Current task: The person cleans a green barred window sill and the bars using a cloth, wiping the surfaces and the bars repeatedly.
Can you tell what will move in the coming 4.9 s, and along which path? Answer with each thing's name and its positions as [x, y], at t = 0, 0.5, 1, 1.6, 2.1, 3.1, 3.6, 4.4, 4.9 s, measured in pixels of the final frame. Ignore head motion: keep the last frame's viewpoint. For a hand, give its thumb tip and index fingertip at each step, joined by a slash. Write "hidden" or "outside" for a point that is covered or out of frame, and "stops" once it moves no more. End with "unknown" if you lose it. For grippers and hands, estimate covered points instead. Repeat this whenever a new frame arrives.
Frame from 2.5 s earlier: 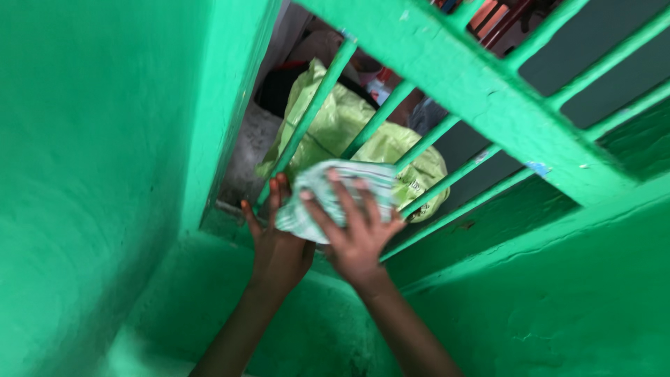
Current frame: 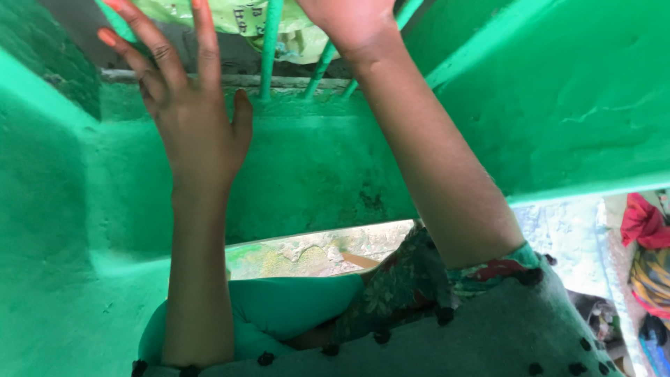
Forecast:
green and white checked cloth: hidden hidden hidden outside outside outside outside [330, 134] [263, 164]
left hand: [228, 101]/[202, 24] [230, 111]/[189, 32] [216, 111]/[166, 21] [232, 124]/[204, 49] [229, 133]/[195, 43] [245, 57]/outside [271, 107]/[149, 38] [214, 140]/[165, 107] [166, 131]/[160, 112]

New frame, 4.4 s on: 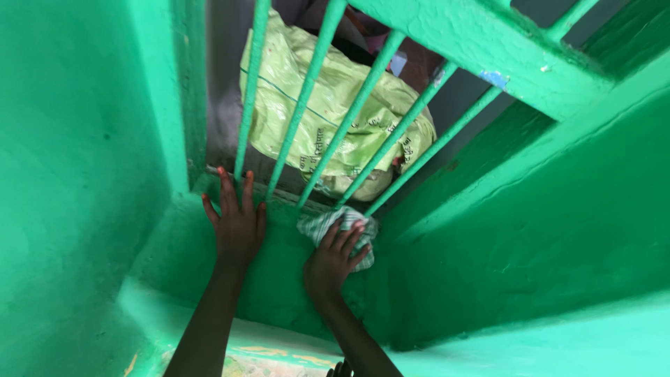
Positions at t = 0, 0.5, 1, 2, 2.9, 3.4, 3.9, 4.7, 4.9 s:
green and white checked cloth: [340, 232] [286, 232] [269, 249] [303, 266] [161, 265] [270, 233] outside outside outside
left hand: [264, 204]/[249, 174] [238, 191]/[241, 180] [265, 202]/[252, 183] [271, 210]/[256, 185] [253, 189]/[243, 160] [248, 154]/[230, 113] [264, 165]/[255, 117] [311, 173]/[291, 111] [290, 143]/[240, 72]
right hand: [322, 249]/[343, 220] [269, 265]/[268, 223] [286, 268]/[276, 237] [299, 266]/[304, 234] [183, 287]/[181, 253] [311, 244]/[289, 224] [304, 40]/outside [365, 33]/outside [362, 39]/outside

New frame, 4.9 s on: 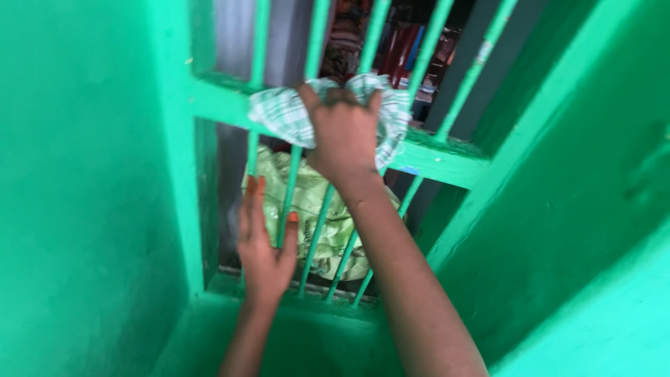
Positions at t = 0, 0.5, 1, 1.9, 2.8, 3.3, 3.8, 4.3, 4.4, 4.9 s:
green and white checked cloth: [333, 117] [357, 126] [429, 23] [381, 30] [376, 67] [378, 66] [375, 76] outside outside outside
left hand: [291, 212]/[259, 176] [275, 149]/[262, 102] [319, 59]/outside [310, 76]/outside [296, 56]/outside [298, 57]/outside [296, 59]/outside [299, 68]/outside [300, 63]/outside [304, 63]/outside
right hand: [329, 144]/[307, 83] [337, 159]/[326, 100] [347, 24]/outside [362, 52]/outside [321, 94]/[340, 46] [320, 92]/[342, 40] [358, 109]/[342, 62] [407, 36]/outside [408, 41]/outside [390, 9]/outside

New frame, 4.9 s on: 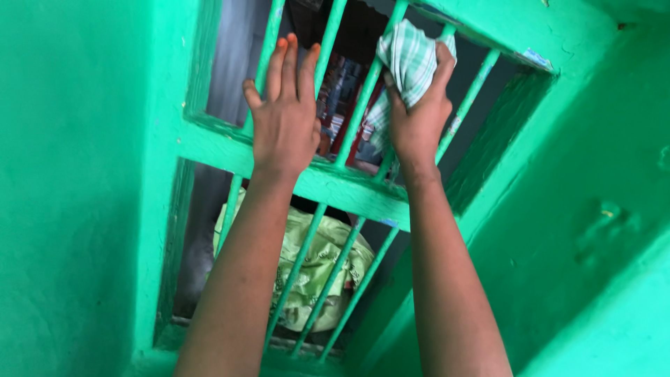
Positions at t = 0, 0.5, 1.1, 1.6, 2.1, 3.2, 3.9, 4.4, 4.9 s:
green and white checked cloth: [410, 68] [398, 114] [397, 127] [469, 84] [453, 104] [436, 135] [437, 138] [432, 138] [420, 107]
left hand: [308, 115]/[310, 47] [315, 121]/[319, 52] [320, 118]/[327, 49] [317, 120]/[325, 52] [314, 123]/[319, 56] [312, 126]/[308, 53] [317, 118]/[318, 53] [296, 106]/[313, 52] [306, 120]/[308, 57]
right hand: [388, 79]/[439, 45] [380, 137]/[426, 97] [381, 159]/[423, 110] [438, 114]/[509, 73] [435, 144]/[476, 98] [418, 167]/[460, 126] [419, 169]/[461, 129] [416, 169]/[455, 128] [385, 140]/[444, 79]

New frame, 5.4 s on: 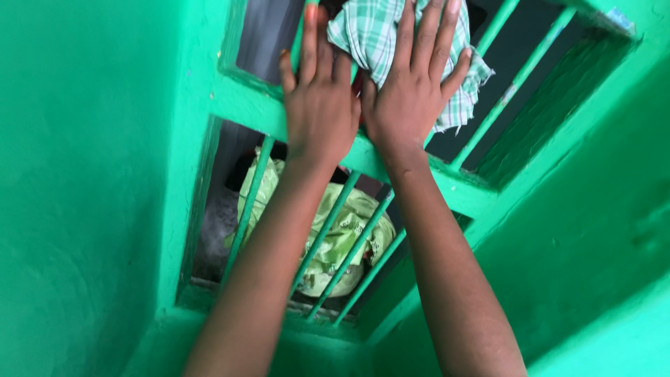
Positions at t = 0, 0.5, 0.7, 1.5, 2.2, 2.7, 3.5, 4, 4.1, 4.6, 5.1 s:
green and white checked cloth: [406, 52] [396, 95] [384, 111] [350, 150] [423, 220] [370, 267] [374, 272] [343, 191] [337, 172] [294, 188] [282, 199]
left hand: [354, 97]/[337, 59] [308, 219]/[303, 171] [301, 231]/[300, 182] [292, 235]/[311, 186] [360, 266]/[347, 215] [368, 285]/[344, 231] [387, 281]/[365, 236] [312, 230]/[300, 197] [293, 221]/[271, 190] [308, 227]/[266, 200] [306, 236]/[257, 212]
right hand: [367, 77]/[414, 2] [373, 123]/[400, 49] [362, 144]/[373, 73] [327, 185]/[330, 118] [389, 224]/[424, 198] [346, 280]/[364, 255] [353, 306]/[372, 274] [328, 188]/[353, 164] [310, 171]/[321, 149] [269, 206]/[275, 188] [266, 227]/[266, 204]

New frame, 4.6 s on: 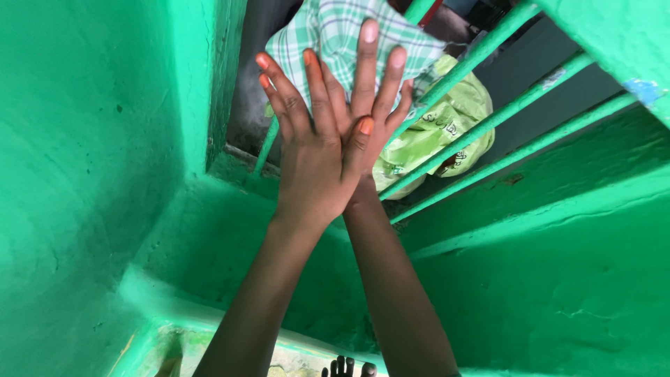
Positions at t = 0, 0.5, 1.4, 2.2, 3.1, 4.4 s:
green and white checked cloth: [351, 52] [327, 74] [475, 48] [419, 105] [533, 89] [419, 162]
left hand: [370, 125]/[303, 67] [361, 140]/[285, 86] [444, 168]/[383, 64] [420, 195]/[370, 115] [466, 216]/[450, 115] [402, 238]/[373, 168]
right hand: [306, 82]/[319, 48] [297, 116]/[301, 78] [425, 95]/[441, 40] [386, 119]/[398, 110] [468, 118]/[522, 65] [384, 197]/[405, 156]

